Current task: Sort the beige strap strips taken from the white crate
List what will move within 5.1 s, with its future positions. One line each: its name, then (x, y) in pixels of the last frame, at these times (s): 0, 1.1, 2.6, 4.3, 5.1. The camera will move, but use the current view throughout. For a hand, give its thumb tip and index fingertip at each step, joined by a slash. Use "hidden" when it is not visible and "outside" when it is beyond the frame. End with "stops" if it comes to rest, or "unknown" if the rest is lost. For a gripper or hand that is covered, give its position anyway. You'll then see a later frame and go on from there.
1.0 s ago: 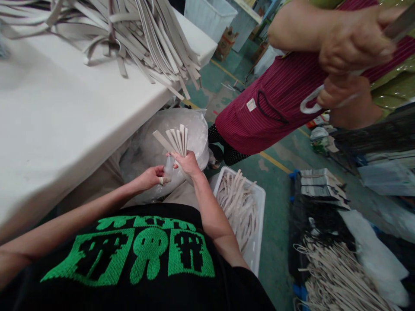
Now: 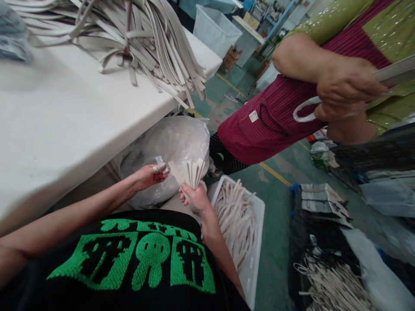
bunch of beige strap strips: (191, 175) (191, 186) (185, 174) hidden (200, 184)
clear plastic sleeve: (160, 163) (159, 163) (172, 159) (170, 180) (172, 176)
beige strap strip: (176, 174) (175, 185) hidden (186, 206) (181, 195)
left hand: (167, 166)/(165, 170) (171, 171)/(168, 172) (179, 170)/(181, 176) (182, 185)/(186, 191) (182, 186)/(183, 193)
right hand: (180, 183)/(180, 191) (178, 191)/(178, 198) (178, 178)/(175, 185) unknown

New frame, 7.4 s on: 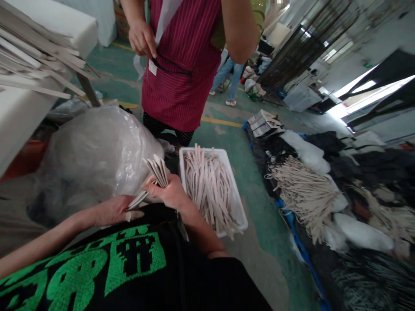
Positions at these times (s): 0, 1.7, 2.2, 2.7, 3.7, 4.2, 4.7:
bunch of beige strap strips: (158, 174) hidden hidden hidden (106, 152) (118, 151) (96, 161)
clear plastic sleeve: hidden hidden hidden hidden (80, 176) (31, 175) (92, 194)

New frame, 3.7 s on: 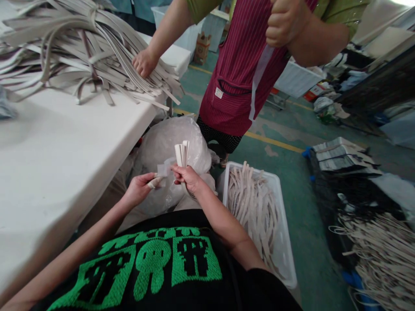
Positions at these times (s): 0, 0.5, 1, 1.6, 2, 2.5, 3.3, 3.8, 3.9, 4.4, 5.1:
bunch of beige strap strips: (182, 155) (187, 156) (177, 161) (177, 162) (184, 175) (184, 180) (189, 177) (187, 172) (198, 176) (203, 175) (204, 182)
clear plastic sleeve: (164, 170) (143, 162) (170, 187) (164, 178) (150, 167) (151, 169) (152, 168) (150, 159) (143, 160) (148, 166) (152, 168)
beige strap strip: hidden hidden hidden hidden hidden (168, 184) (174, 181) (172, 178) (174, 180) (178, 181) (174, 182)
left hand: (163, 179)/(161, 183) (142, 167)/(146, 166) (164, 187)/(168, 182) (171, 188)/(169, 189) (155, 167)/(156, 167) (156, 169)/(157, 169) (169, 169)/(173, 176) (170, 166)/(177, 174) (165, 164)/(172, 170) (167, 168)/(178, 176) (170, 175)/(186, 177)
right hand: (168, 165)/(171, 170) (180, 164)/(179, 168) (163, 171)/(170, 181) (168, 174)/(172, 179) (171, 188)/(175, 194) (176, 186)/(182, 191) (179, 185)/(184, 192) (177, 183)/(184, 191) (179, 186)/(187, 192) (184, 184)/(190, 192) (184, 189)/(189, 196)

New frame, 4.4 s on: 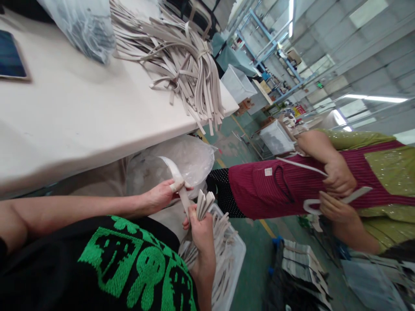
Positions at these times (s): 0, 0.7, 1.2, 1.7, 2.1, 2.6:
bunch of beige strap strips: (204, 206) (204, 213) (201, 201) (224, 209) (236, 233) (258, 276)
clear plastic sleeve: (173, 169) (176, 174) (179, 180) (177, 172) (177, 182) (172, 211)
beige strap strip: (184, 197) (182, 196) (183, 198) (183, 200) (178, 204) (180, 236)
left hand: (188, 182)/(188, 194) (189, 190)/(194, 199) (190, 193)/(190, 208) (188, 182)/(195, 188) (186, 193)/(189, 205) (167, 163)/(173, 161)
right hand: (186, 203)/(183, 212) (186, 208)/(181, 216) (183, 202)/(176, 210) (200, 203)/(195, 200) (184, 207)/(179, 202) (220, 254)/(212, 259)

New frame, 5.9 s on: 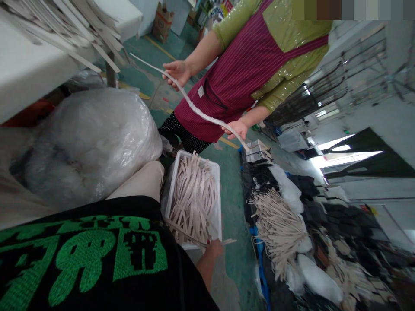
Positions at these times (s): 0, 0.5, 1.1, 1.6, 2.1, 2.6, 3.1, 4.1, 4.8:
bunch of beige strap strips: hidden (218, 196) (122, 148) (135, 163) (146, 162) (147, 155) (106, 130) (74, 141) (105, 110)
clear plastic sleeve: hidden hidden hidden hidden hidden hidden (80, 133) (52, 113) (98, 151)

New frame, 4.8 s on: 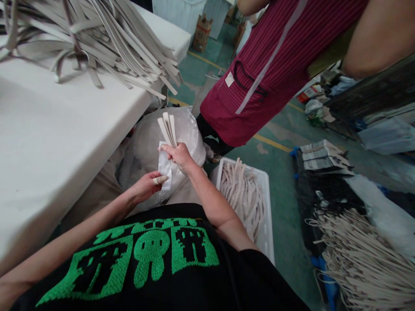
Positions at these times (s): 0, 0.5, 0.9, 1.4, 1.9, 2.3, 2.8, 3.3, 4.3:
bunch of beige strap strips: (169, 132) (169, 135) (179, 166) (172, 171) (181, 173) (174, 175) (184, 168) (168, 169) (166, 160)
clear plastic sleeve: (165, 167) (168, 169) (152, 159) (156, 156) (151, 155) (147, 155) (147, 147) (148, 160) (151, 156)
left hand: (170, 179)/(169, 176) (172, 183)/(170, 186) (152, 157)/(153, 160) (162, 162)/(160, 166) (162, 163)/(160, 166) (164, 171)/(165, 174) (155, 156)/(157, 158) (154, 155)/(156, 157) (161, 163)/(163, 173)
right hand: (161, 146)/(160, 152) (162, 147)/(163, 154) (171, 174)/(172, 185) (167, 179)/(168, 192) (172, 182)/(175, 190) (170, 182)/(170, 190) (170, 177)/(167, 184) (163, 177)/(162, 184) (160, 169)/(161, 177)

